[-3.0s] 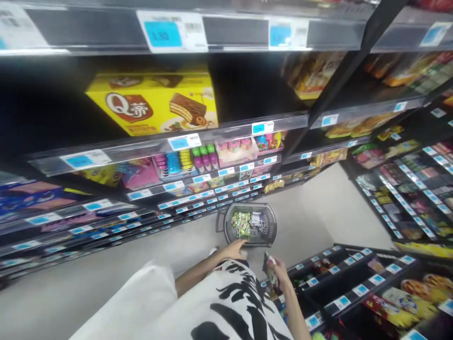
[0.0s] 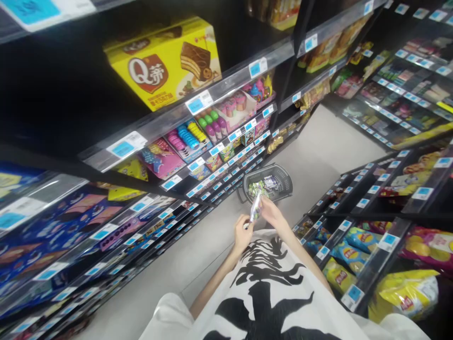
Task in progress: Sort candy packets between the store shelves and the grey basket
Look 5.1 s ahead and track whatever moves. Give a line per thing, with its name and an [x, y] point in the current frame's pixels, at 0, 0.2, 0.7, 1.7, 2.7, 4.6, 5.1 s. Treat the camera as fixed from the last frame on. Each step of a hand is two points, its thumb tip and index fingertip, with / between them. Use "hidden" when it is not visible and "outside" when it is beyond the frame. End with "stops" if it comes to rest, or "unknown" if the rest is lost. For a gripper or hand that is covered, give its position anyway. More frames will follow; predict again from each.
purple and white candy packet: [255, 208] [260, 199] [285, 188] [295, 210] [266, 181] hidden hidden
left hand: [253, 219]/[254, 219] [257, 213]/[252, 211] [257, 207]/[257, 204] unknown
right hand: [260, 197]/[256, 195] [267, 196]/[263, 195] [289, 185]/[285, 188] [296, 213]/[297, 218] [267, 188]/[262, 186] [259, 219]/[255, 220] [258, 213]/[254, 216]

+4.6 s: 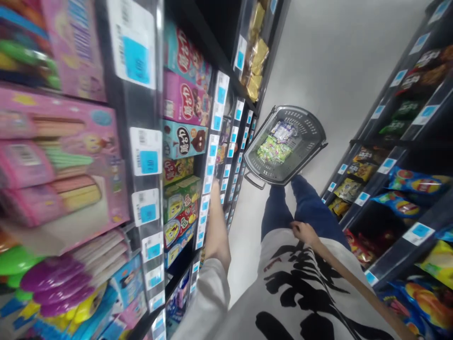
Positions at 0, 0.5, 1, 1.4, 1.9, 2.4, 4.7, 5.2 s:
green candy packet: hidden hidden hidden hidden hidden hidden [318, 170] [306, 207]
right hand: [294, 227]/[289, 225] [289, 221]/[285, 222] [291, 219]/[287, 220] [290, 219]/[287, 220] [290, 217]/[287, 218] [291, 201]/[288, 203] [333, 164]/[335, 159] [325, 207]/[318, 191]

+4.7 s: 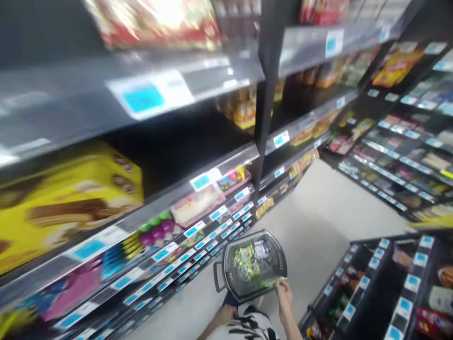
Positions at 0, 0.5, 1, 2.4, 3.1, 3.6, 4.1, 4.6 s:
green candy packet: [269, 282] [255, 286] [243, 285] [215, 275] [217, 271] [257, 272] [272, 272] [262, 260]
left hand: [237, 324]/[240, 323] [251, 290]/[249, 255] [240, 311]/[243, 294] [219, 285]/[219, 258] [214, 288]/[227, 273] [262, 288]/[259, 265] [271, 289]/[272, 265] [260, 266]/[258, 265]
right hand: [277, 281]/[279, 282] [263, 285]/[263, 276] [248, 259]/[251, 251] [231, 264]/[226, 264] [234, 267]/[235, 266] [259, 267]/[256, 263] [271, 280]/[274, 282] [262, 256]/[263, 259]

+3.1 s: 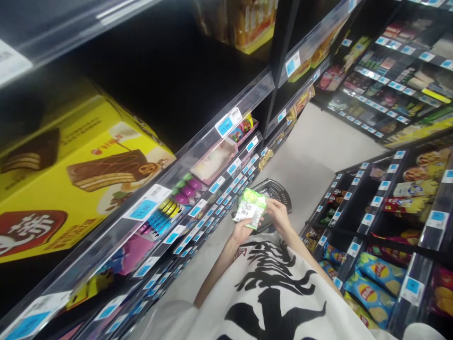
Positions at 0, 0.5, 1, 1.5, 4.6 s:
green candy packet: [251, 208] [279, 203] [290, 200] [276, 197] hidden
left hand: [253, 219]/[257, 209] [285, 212]/[278, 199] [291, 211]/[288, 197] [275, 202]/[273, 202] unknown
right hand: [266, 200]/[265, 201] [283, 198]/[277, 197] [291, 205]/[293, 207] [277, 194]/[277, 196] [259, 185]/[256, 184]

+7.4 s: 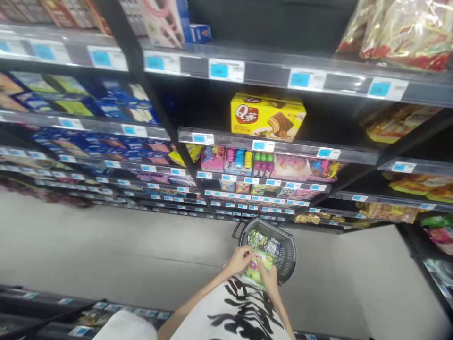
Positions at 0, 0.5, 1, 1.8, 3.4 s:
green candy packet: [258, 267] [209, 279] [212, 277] [232, 261] [305, 263]
left hand: [257, 255]/[255, 257] [201, 263]/[206, 266] [199, 260]/[204, 261] [225, 276]/[234, 261] [303, 260]/[301, 267]
right hand: [257, 259]/[256, 261] [212, 263]/[214, 264] [222, 259]/[226, 258] [241, 257]/[232, 252] [319, 266]/[308, 251]

